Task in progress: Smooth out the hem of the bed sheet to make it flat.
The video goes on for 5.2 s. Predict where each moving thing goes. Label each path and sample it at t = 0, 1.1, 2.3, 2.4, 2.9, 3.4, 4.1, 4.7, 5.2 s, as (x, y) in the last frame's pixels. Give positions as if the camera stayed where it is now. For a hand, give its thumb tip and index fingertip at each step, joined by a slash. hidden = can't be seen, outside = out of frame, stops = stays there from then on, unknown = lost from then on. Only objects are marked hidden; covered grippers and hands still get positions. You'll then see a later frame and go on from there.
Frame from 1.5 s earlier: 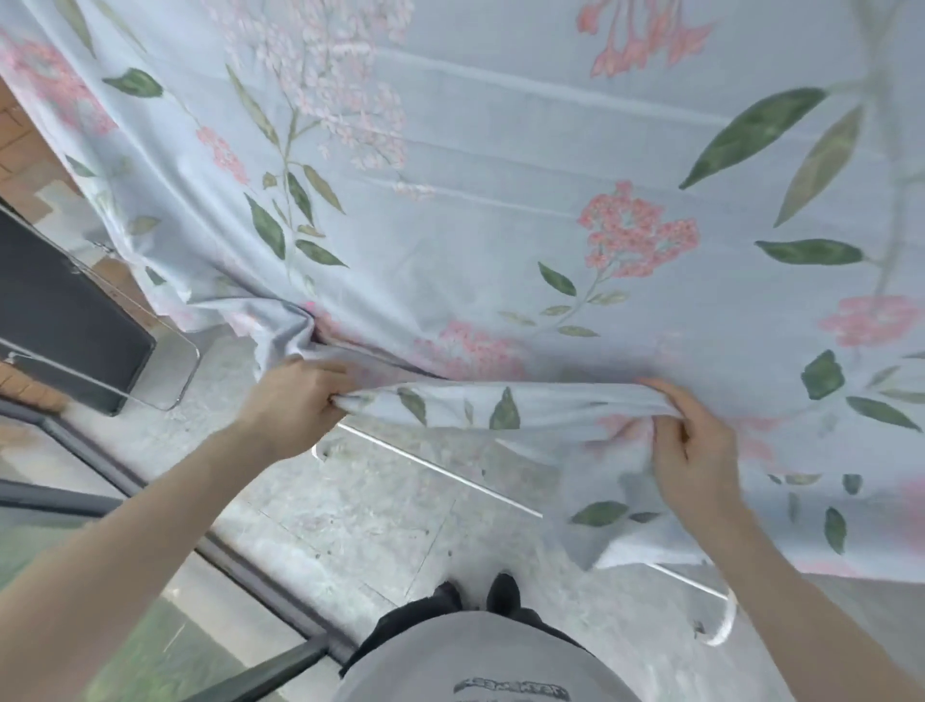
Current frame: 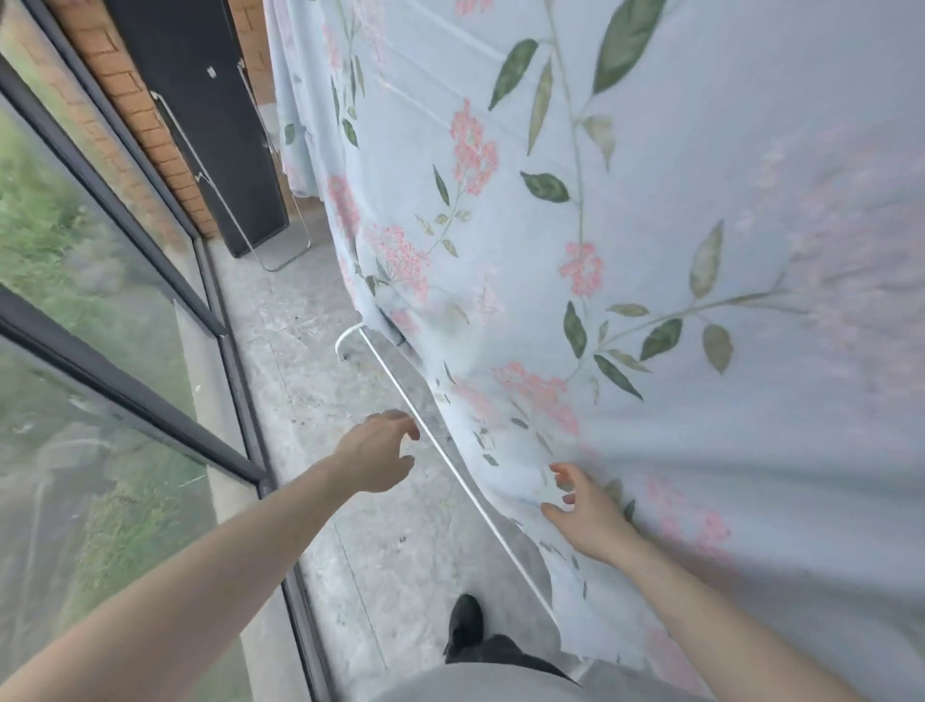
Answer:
floral bed sheet: (622, 290) (622, 290) (622, 290) (622, 290) (478, 329) (526, 359) (491, 401) (441, 407) (394, 380)
left hand: (407, 457)/(414, 438) outside outside outside outside outside unknown
right hand: (544, 504)/(551, 469) outside outside outside outside outside unknown

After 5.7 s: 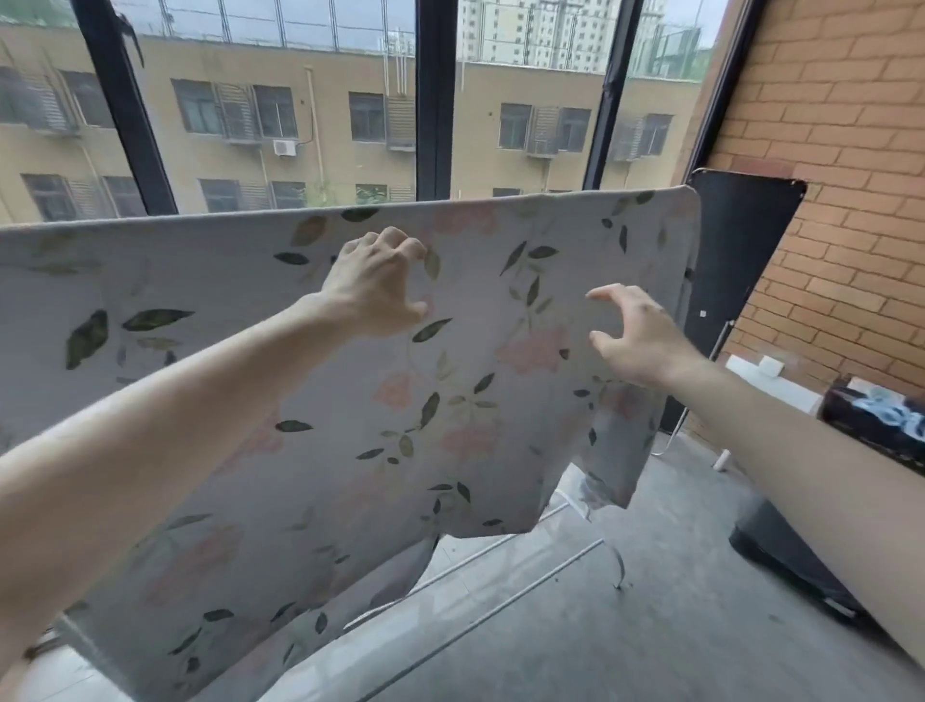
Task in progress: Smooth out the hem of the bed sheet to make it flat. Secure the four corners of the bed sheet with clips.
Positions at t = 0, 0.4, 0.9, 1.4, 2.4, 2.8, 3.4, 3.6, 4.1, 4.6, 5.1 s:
floral bed sheet: (361, 405) (361, 405) (460, 365) (461, 375) (464, 388) (474, 378) (453, 368) (455, 362) (619, 369) stops
left hand: (424, 306)/(422, 260) (576, 267)/(577, 227) (608, 209)/(590, 199) (629, 180)/(596, 212) (630, 187)/(593, 209) (631, 184)/(596, 208) (580, 188)/(562, 218) (590, 187)/(567, 214) (743, 225)/(724, 215) (914, 323)/(906, 315) outside/(919, 351)
right hand: (595, 333)/(590, 297) (693, 315)/(694, 289) (718, 224)/(721, 216) (697, 196)/(686, 207) (668, 180)/(665, 191) (667, 180)/(679, 204) (669, 187)/(669, 210) (667, 195)/(656, 189) (768, 241)/(758, 221) outside outside

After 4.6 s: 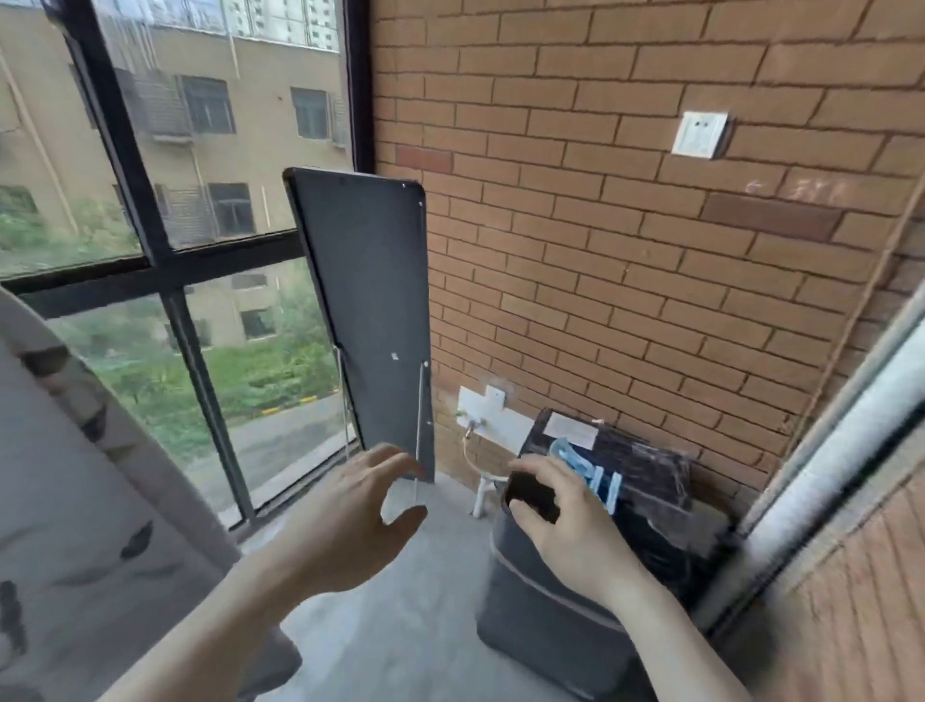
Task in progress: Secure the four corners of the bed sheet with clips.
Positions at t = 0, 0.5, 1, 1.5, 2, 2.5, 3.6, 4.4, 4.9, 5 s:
large light blue clip: (606, 489) (606, 489) (606, 489) (609, 482) (605, 478) (539, 434) (159, 278) (10, 238) outside outside
large light blue clip: (571, 459) (571, 459) (571, 459) (576, 455) (561, 449) (470, 441) (12, 464) outside outside outside
left hand: (429, 501)/(432, 472) (539, 464)/(538, 452) (556, 455)/(550, 445) (567, 450)/(555, 451) (548, 442)/(541, 450) (468, 439)/(454, 438) (18, 447)/outside outside outside outside
right hand: (513, 496)/(505, 464) (609, 480)/(609, 457) (621, 476)/(626, 464) (614, 491)/(625, 497) (613, 491)/(618, 493) (538, 433)/(550, 434) (159, 271)/(163, 239) outside outside outside

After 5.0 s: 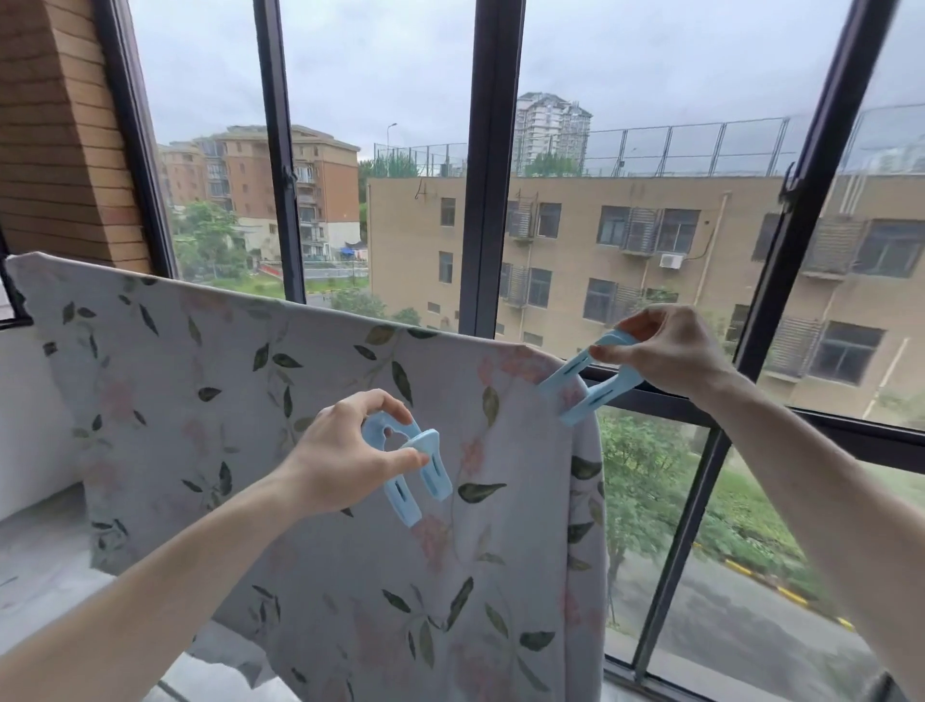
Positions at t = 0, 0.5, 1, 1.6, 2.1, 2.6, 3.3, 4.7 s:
floral bed sheet: (289, 463) (289, 463) (289, 463) (289, 463) (289, 463) (289, 463) (289, 463) (201, 379)
large light blue clip: (406, 463) (350, 459) (307, 469) (214, 436) outside outside outside outside
left hand: (422, 448)/(406, 423) (381, 445)/(372, 418) (344, 451)/(333, 421) (249, 425)/(229, 368) outside outside outside outside
right hand: (588, 347)/(613, 337) (585, 341)/(605, 334) (588, 364)/(614, 332) (364, 384)/(361, 335) (109, 398)/(99, 347) (69, 338)/(60, 302) (21, 273)/(15, 247) (45, 258)/(52, 269)

